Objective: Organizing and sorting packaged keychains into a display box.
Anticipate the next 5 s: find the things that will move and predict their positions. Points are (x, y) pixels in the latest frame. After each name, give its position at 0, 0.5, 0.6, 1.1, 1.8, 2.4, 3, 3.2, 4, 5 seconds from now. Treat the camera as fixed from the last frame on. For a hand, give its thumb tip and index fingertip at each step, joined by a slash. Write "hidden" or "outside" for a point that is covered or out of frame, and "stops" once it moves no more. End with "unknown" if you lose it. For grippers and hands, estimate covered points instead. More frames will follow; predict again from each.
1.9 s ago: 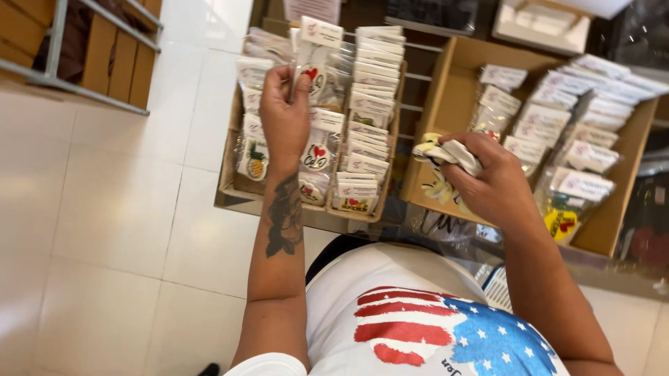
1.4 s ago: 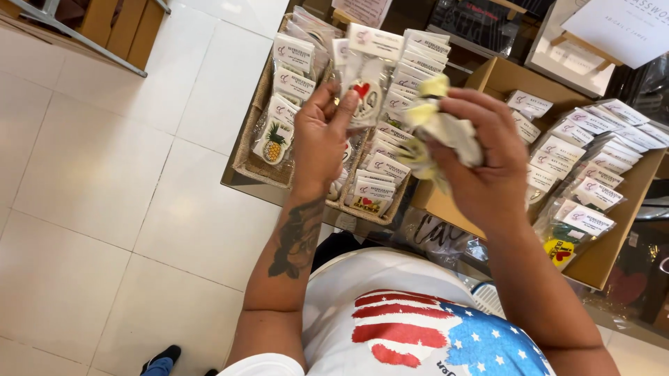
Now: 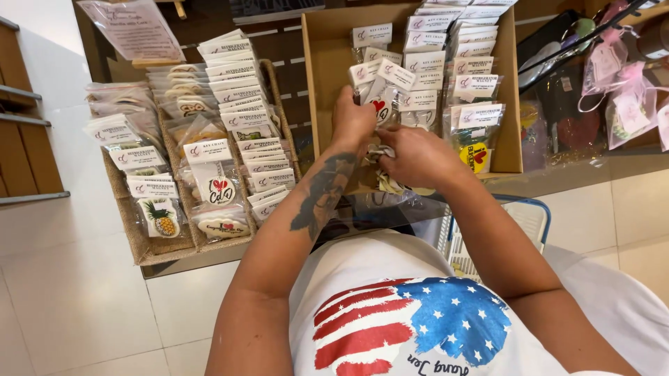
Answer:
yellow patterned cloth: (387, 172) (384, 171) (383, 171) (384, 175) (382, 173) (388, 179) (362, 160) (339, 166) (159, 141) (438, 135)
packaged white heart keychain: (385, 94) (387, 88) (387, 88) (383, 87) (382, 82) (382, 74) (371, 78) stops
packaged white heart keychain: (213, 174) (213, 174) (213, 174) (213, 174) (213, 174) (213, 174) (206, 170) (203, 168) (86, 179) (382, 122)
left hand: (371, 110)/(369, 96) (356, 70)/(346, 45) (361, 56)/(348, 41) (368, 50)/(370, 44) (369, 50)/(352, 42) (383, 95)/(358, 76) (223, 147)/(205, 124) (200, 163)/(169, 145) (58, 151)/(52, 152) (363, 101)/(369, 91)
right hand: (386, 162)/(380, 147) (389, 163)/(383, 125) (388, 164)/(385, 123) (388, 162)/(389, 123) (386, 154)/(389, 116) (389, 155)/(387, 120) (359, 154)/(349, 130) (335, 164)/(325, 141) (178, 141)/(130, 120) (430, 134)/(439, 106)

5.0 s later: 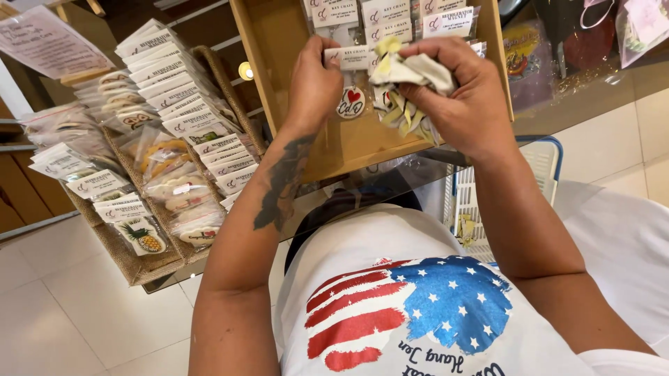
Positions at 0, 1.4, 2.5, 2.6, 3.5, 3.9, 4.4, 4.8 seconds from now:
yellow patterned cloth: (408, 89) (344, 134) (379, 115) (381, 117) (376, 122) (376, 120) (375, 120) (414, 31)
packaged white heart keychain: (350, 84) (339, 102) stops
left hand: (331, 63)/(335, 50) (311, 4)/outside outside outside outside outside outside outside
right hand: (399, 89)/(402, 53) (358, 145)/(346, 115) (388, 120)/(395, 72) (390, 121)/(401, 72) (383, 119)/(391, 69) (384, 120)/(392, 68) (383, 121)/(389, 68) (424, 12)/outside

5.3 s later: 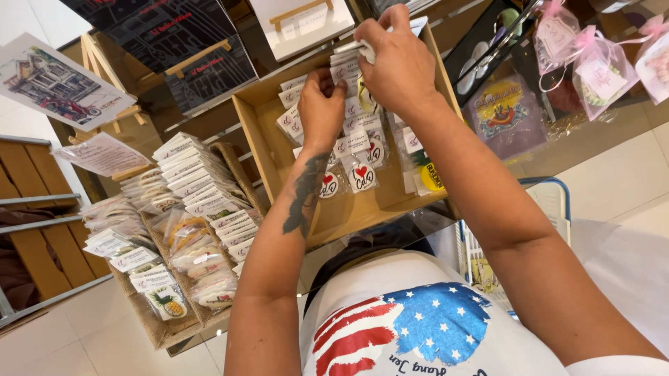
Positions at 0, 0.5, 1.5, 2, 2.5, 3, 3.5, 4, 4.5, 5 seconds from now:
yellow patterned cloth: (366, 84) (363, 82) (408, 165) (355, 136) (352, 124) (341, 131) (337, 133) (350, 96) (349, 104) (396, 201)
packaged white heart keychain: hidden hidden (306, 127) (314, 114) hidden hidden hidden hidden hidden (298, 133)
bunch of white-labeled keychain packets: (352, 102) (357, 103) (353, 104) (348, 89) (347, 89) (324, 100) (319, 100) (327, 117) (329, 107) (317, 110)
left hand: (343, 84)/(332, 75) (339, 96)/(326, 69) (299, 137)/(284, 110) (292, 102)/(275, 94) (300, 95)/(294, 97) (282, 101)/(273, 99) (277, 105)/(270, 99) (301, 99)/(283, 78) (313, 89)/(310, 77) (346, 178)/(338, 157)
right hand: (366, 60)/(363, 42) (358, 47)/(354, 45) (409, 151)/(391, 131) (361, 112)/(370, 72) (351, 101)/(362, 71) (337, 108)/(349, 76) (335, 111)/(340, 81) (350, 66)/(351, 53) (350, 56)/(352, 43) (370, 173)/(370, 156)

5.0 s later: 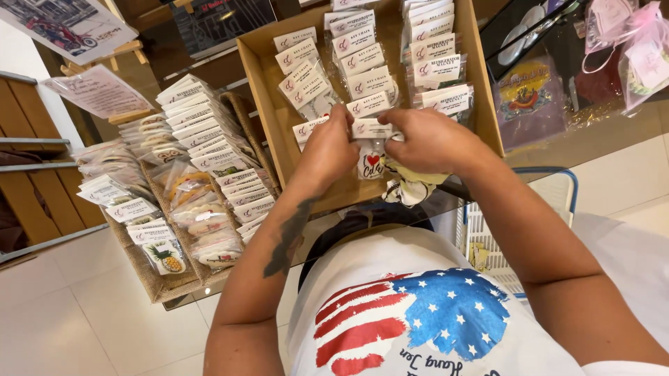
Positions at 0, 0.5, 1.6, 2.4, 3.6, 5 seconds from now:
yellow patterned cloth: (410, 180) (365, 152) (317, 108) (344, 108) (359, 160) (337, 114)
packaged white heart keychain: (310, 94) (315, 88) (298, 49) (304, 69) hidden (301, 56)
packaged white heart keychain: (309, 136) (309, 136) hidden hidden (301, 93) hidden
left hand: (357, 149)/(350, 126) (303, 102)/(276, 59) (273, 60)/(261, 9) (300, 129)/(296, 104) (278, 79)/(280, 81) (294, 66)/(269, 45)
right hand: (387, 147)/(387, 129) (342, 117)/(336, 83) (306, 64)/(316, 46) (343, 82)/(331, 57) (343, 125)/(334, 121) (324, 80)/(322, 34)

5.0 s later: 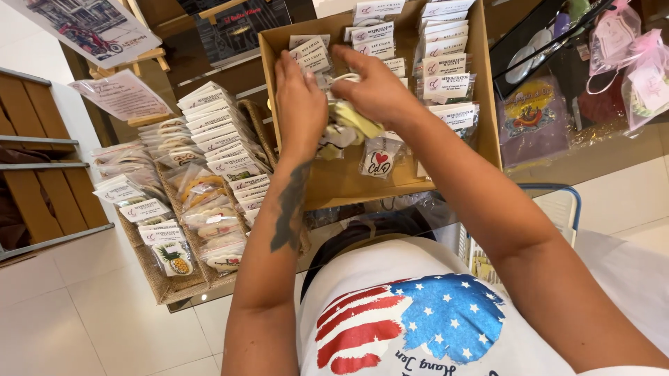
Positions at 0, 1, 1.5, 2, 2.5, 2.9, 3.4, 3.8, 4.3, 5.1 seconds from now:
yellow patterned cloth: (347, 123) (425, 198) (440, 176) (388, 137) (385, 128) (384, 130) (404, 121) (414, 113) (422, 114) (451, 223)
packaged white heart keychain: (316, 67) (316, 116) stops
brown cardboard display box: (382, 102) (382, 102) (375, 147) (390, 138) stops
bunch of white-labeled keychain packets: (378, 50) (378, 50) (378, 50) (389, 90) (373, 87) (381, 90) (395, 99) (394, 101) (394, 104) (404, 106)
left hand: (307, 76)/(284, 54) (367, 235)/(386, 220) (359, 250)/(367, 238) (357, 86)/(339, 69) (362, 88)/(350, 78) (362, 89)/(349, 78) (370, 97)/(370, 80) (367, 102)/(365, 82) (356, 91)/(355, 75) (394, 123)/(388, 95)
right hand: (337, 91)/(336, 47) (412, 181)/(401, 172) (417, 142)/(405, 135) (376, 98)/(378, 79) (380, 83)/(386, 63) (383, 83)/(387, 70) (401, 63)/(394, 37) (401, 53)/(396, 44) (416, 63)/(407, 42) (419, 198)/(413, 196)

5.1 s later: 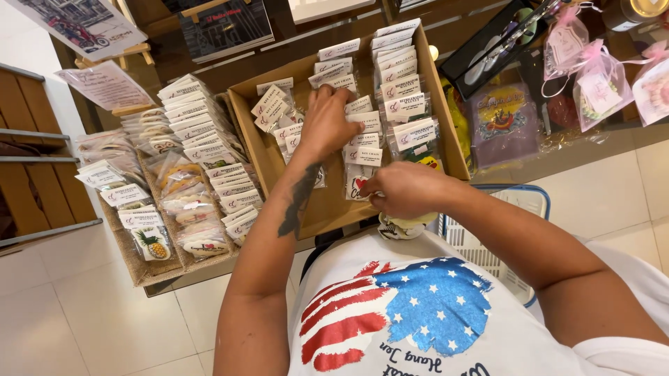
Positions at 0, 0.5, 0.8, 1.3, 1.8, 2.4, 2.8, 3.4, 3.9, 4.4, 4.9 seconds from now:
yellow patterned cloth: (405, 222) (404, 220) (403, 222) (402, 221) (407, 214) (418, 208) (349, 189) (319, 163) (346, 206) (345, 216) (368, 201)
packaged white heart keychain: (314, 169) (314, 169) (314, 169) (314, 169) (314, 169) (307, 152) (305, 163) stops
bunch of white-labeled keychain packets: (353, 110) (350, 111) (349, 114) (346, 115) (348, 112) (336, 107) stops
left hand: (357, 128)/(350, 101) (345, 121)/(343, 104) (344, 122)/(340, 105) (346, 158)/(344, 145) (354, 149)/(354, 128) (311, 185)/(304, 140) (300, 150)/(253, 113) (280, 142)/(245, 99) (329, 217)/(327, 188) (325, 205)/(322, 186) (196, 190)/(175, 175)
right hand: (373, 198)/(370, 198) (381, 203)/(388, 202) (385, 202)/(392, 200) (370, 203)/(380, 201) (384, 189)/(385, 185) (396, 184)/(387, 173) (327, 156)/(316, 130) (306, 138)/(303, 107) (332, 201)/(337, 189) (353, 228)/(336, 203) (377, 209)/(355, 189)

